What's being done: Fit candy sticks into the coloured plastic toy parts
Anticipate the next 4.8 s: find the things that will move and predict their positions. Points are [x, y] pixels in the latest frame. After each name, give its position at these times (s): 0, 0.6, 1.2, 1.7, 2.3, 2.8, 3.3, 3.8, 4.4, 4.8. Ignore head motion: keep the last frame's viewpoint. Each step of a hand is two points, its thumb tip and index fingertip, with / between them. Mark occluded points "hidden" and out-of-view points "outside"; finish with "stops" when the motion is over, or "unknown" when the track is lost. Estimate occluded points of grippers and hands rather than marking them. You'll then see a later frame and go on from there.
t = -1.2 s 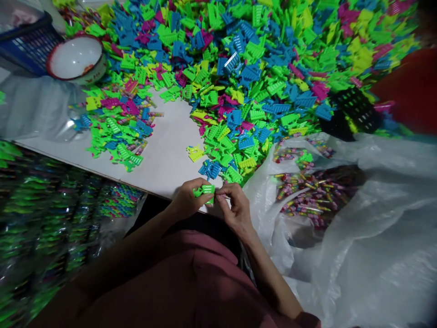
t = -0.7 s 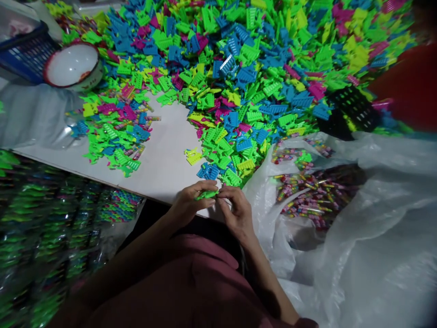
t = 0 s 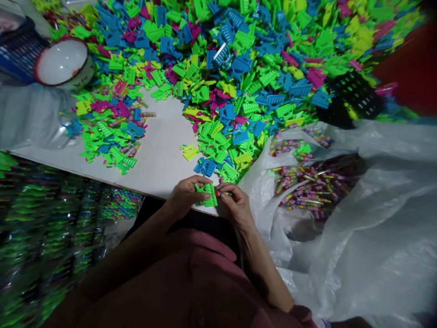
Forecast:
green plastic toy part: [207, 194] [203, 204] [203, 206] [200, 209] [196, 219] [189, 226] [189, 228] [187, 221] [189, 220] [192, 226]
pink wrapped candy stick: [224, 193] [221, 202] [219, 206] [215, 211] [210, 219] [205, 226] [198, 231] [201, 221] [202, 223] [205, 225]
left hand: [211, 197]/[210, 184] [209, 205]/[211, 194] [208, 207]/[211, 196] [204, 206]/[206, 201] [200, 215]/[202, 211] [200, 221]/[199, 217] [196, 221]/[194, 222] [194, 221]/[194, 214] [196, 230]/[195, 216] [198, 235]/[198, 218]
right hand: [220, 194]/[219, 194] [217, 203]/[215, 205] [214, 206]/[214, 207] [209, 211]/[208, 214] [204, 223]/[200, 225] [201, 229]/[202, 227] [196, 234]/[196, 233] [196, 223]/[198, 224] [198, 226]/[199, 225] [200, 227]/[202, 226]

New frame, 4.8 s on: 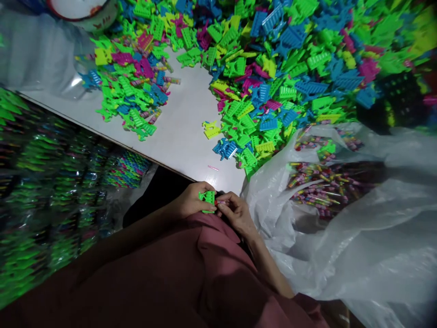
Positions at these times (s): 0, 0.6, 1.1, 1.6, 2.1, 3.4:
left hand: [214, 210]/[214, 195] [212, 212]/[212, 199] [212, 209]/[213, 197] [214, 210]/[219, 192] [214, 212]/[217, 204] [215, 208]/[216, 198]

